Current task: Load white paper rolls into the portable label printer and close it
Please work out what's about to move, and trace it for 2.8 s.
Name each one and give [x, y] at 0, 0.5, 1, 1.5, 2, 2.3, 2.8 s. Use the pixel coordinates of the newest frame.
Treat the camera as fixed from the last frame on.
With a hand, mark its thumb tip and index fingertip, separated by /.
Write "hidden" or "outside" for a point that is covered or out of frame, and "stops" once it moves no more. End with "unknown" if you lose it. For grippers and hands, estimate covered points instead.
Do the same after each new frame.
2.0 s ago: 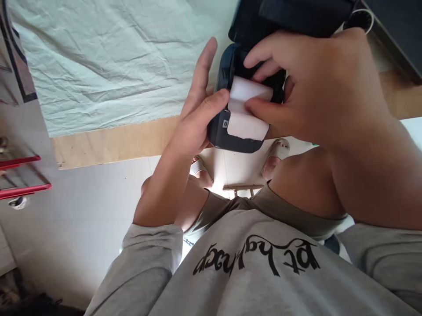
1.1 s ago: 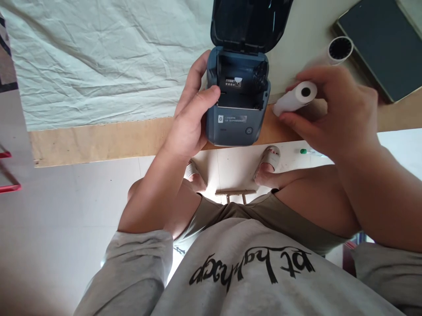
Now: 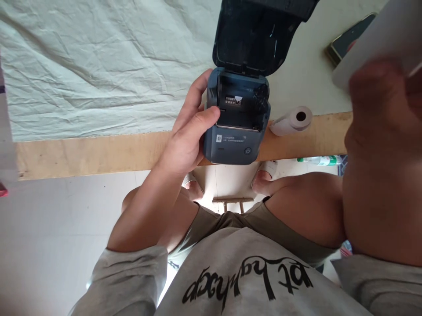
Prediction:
white paper roll with wide core: hidden [244, 107] [239, 117] [239, 142] [236, 145] [239, 142] [234, 143]
left hand: [222, 105]/[224, 71] [221, 112]/[223, 73] [234, 140]/[220, 71] [230, 124]/[225, 80] [229, 115]/[229, 103] [204, 89]/[248, 94] [200, 90]/[234, 105]

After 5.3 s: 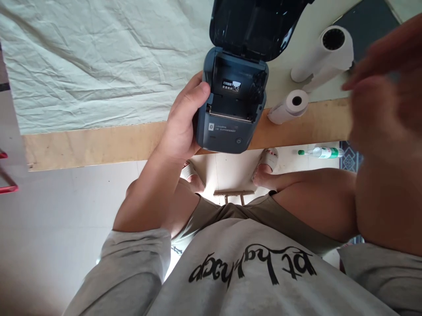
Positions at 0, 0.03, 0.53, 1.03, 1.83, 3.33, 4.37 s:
white paper roll with narrow core: [289, 106] [289, 106] [282, 104] [268, 73] [234, 109] [228, 133] [224, 133]
left hand: [206, 78]/[234, 76] [206, 78]/[235, 77] [207, 78]/[234, 77] [212, 88]/[227, 81] [226, 125]/[220, 57] [190, 77]/[228, 80] [195, 95]/[215, 79]

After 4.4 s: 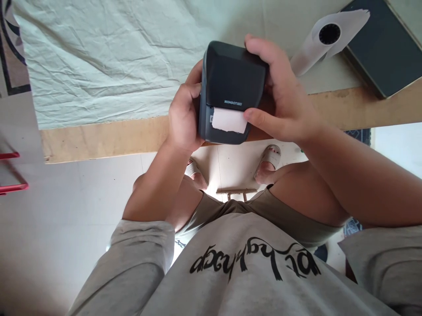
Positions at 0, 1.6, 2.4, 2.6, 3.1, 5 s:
dark portable label printer: [232, 92] [238, 100] [238, 98] [239, 98] [238, 98] [236, 99]
white paper roll with narrow core: [229, 119] [359, 20] [288, 85] stops
left hand: [203, 83]/[221, 66] [218, 81]/[235, 76] [219, 79]/[238, 75] [216, 77]/[236, 71] [219, 78]/[234, 64] [219, 87]/[228, 64]
right hand: [250, 119]/[249, 42] outside/[327, 36] unknown

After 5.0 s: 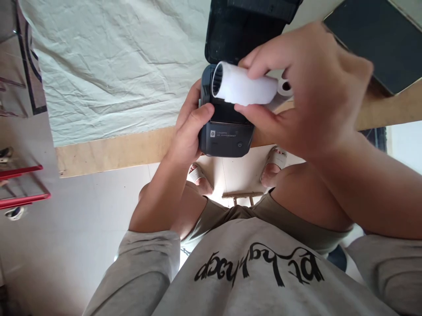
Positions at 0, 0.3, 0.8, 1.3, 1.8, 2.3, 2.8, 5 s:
dark portable label printer: [228, 111] [227, 111] [227, 112] [230, 110] [227, 108] [225, 103] [220, 101] [220, 111]
white paper roll with wide core: [244, 85] [238, 83] [226, 113] [232, 133] [223, 136] [222, 130] [217, 128] hidden
left hand: [209, 102]/[217, 79] [210, 105]/[216, 80] [222, 129]/[211, 66] [224, 135]/[209, 66] [219, 107]/[219, 93] [188, 87]/[208, 65] [183, 89]/[198, 74] [199, 90]/[222, 86]
right hand: [254, 95]/[254, 75] [248, 97]/[246, 83] [245, 129]/[255, 119] [319, 36]/[300, 3] [232, 122]/[243, 70] [240, 116]/[245, 66] [236, 122]/[246, 66] unknown

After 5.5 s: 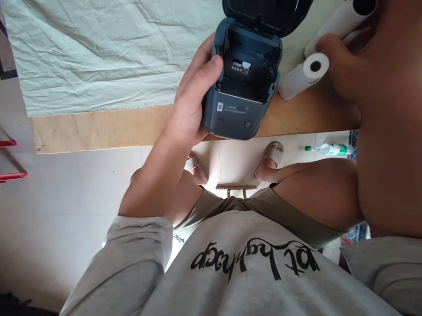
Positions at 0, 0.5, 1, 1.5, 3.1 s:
white paper roll with narrow core: [304, 75] [304, 75] [297, 81] [315, 32] [248, 92]
white paper roll with wide core: [343, 24] [352, 14] [352, 14] hidden hidden
left hand: [221, 52]/[246, 40] [221, 51]/[254, 39] [221, 49]/[254, 43] [218, 51]/[244, 39] [233, 107]/[231, 21]
right hand: [326, 45]/outside [289, 98]/[291, 59] [287, 104]/[285, 66] [287, 75]/outside unknown

